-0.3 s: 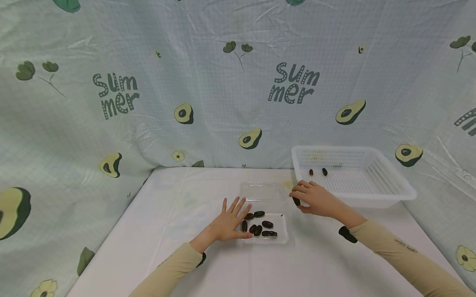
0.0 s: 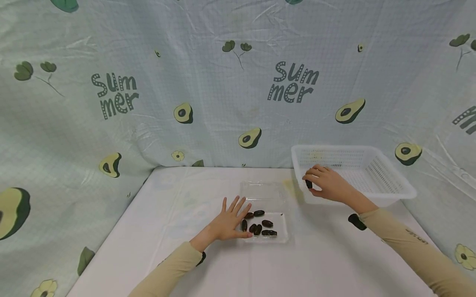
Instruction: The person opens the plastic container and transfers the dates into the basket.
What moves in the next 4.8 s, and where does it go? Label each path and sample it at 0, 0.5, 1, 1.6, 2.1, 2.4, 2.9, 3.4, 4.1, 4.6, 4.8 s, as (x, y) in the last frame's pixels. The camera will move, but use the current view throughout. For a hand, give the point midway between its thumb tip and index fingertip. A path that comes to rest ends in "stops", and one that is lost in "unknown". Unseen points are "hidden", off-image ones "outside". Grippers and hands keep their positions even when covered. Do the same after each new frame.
dark brown date: (309, 183) (325, 163) (330, 147) (333, 143) (335, 182) stops
right hand: (303, 185) (319, 164) (324, 147) (327, 143) (329, 147) (329, 146) (331, 149) (319, 162) (297, 185) (279, 219) (274, 228)

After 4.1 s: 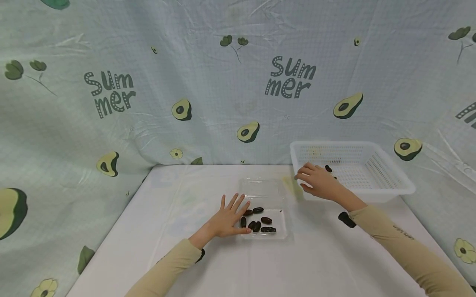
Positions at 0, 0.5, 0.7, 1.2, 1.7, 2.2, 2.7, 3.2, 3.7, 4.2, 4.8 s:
long dark brown date: (269, 229) (269, 229) (269, 229) (269, 229) (266, 227) (265, 225) (267, 225) (268, 220) (275, 213) (293, 195) (320, 168)
right hand: (295, 182) (277, 215) (272, 225) (262, 229) (260, 228) (261, 225) (262, 226) (264, 220) (271, 214) (289, 199) (315, 169)

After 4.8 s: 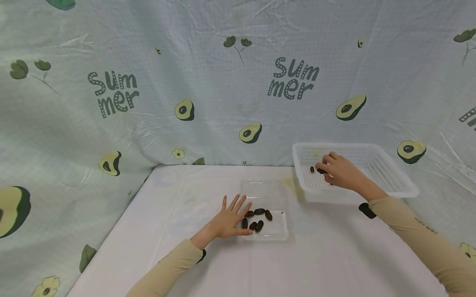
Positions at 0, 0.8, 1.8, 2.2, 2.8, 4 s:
long dark brown date: (322, 171) (342, 146) (344, 141) (335, 177) stops
right hand: (318, 171) (337, 146) (342, 142) (341, 140) (334, 142) (280, 201)

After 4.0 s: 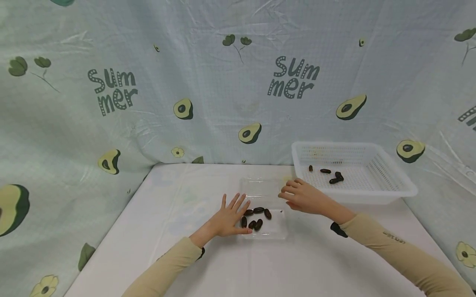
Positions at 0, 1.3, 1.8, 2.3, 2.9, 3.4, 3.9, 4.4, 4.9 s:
reddish brown date: (268, 214) (268, 215) (268, 218) (269, 219) (270, 217) (274, 212) (285, 205) (304, 183) (326, 163)
right hand: (280, 200) (266, 216) (265, 218) (265, 218) (265, 218) (270, 217) (281, 208) (300, 185) (321, 164)

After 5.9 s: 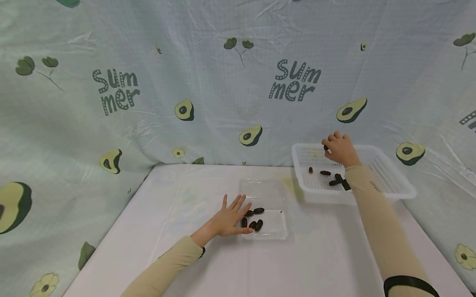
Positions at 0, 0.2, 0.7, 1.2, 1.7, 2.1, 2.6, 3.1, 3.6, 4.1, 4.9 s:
reddish brown date: (326, 148) (325, 148) (323, 154) (318, 172) stops
right hand: (322, 147) (321, 148) (321, 150) (319, 152) (319, 155) (311, 161) (292, 181) (271, 208) (260, 223) (257, 227) (256, 230)

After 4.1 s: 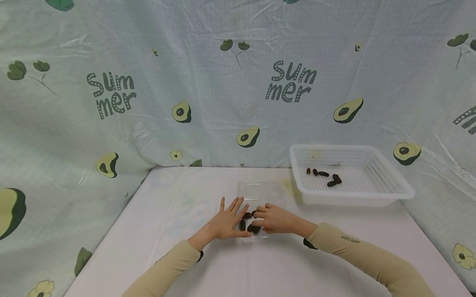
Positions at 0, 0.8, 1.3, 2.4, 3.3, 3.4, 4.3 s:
dark brown date: (257, 229) (257, 230) (258, 229) (287, 210) (316, 172) (318, 171) (324, 149)
right hand: (256, 228) (255, 232) (254, 231) (283, 210) (313, 173) (317, 171) (321, 151)

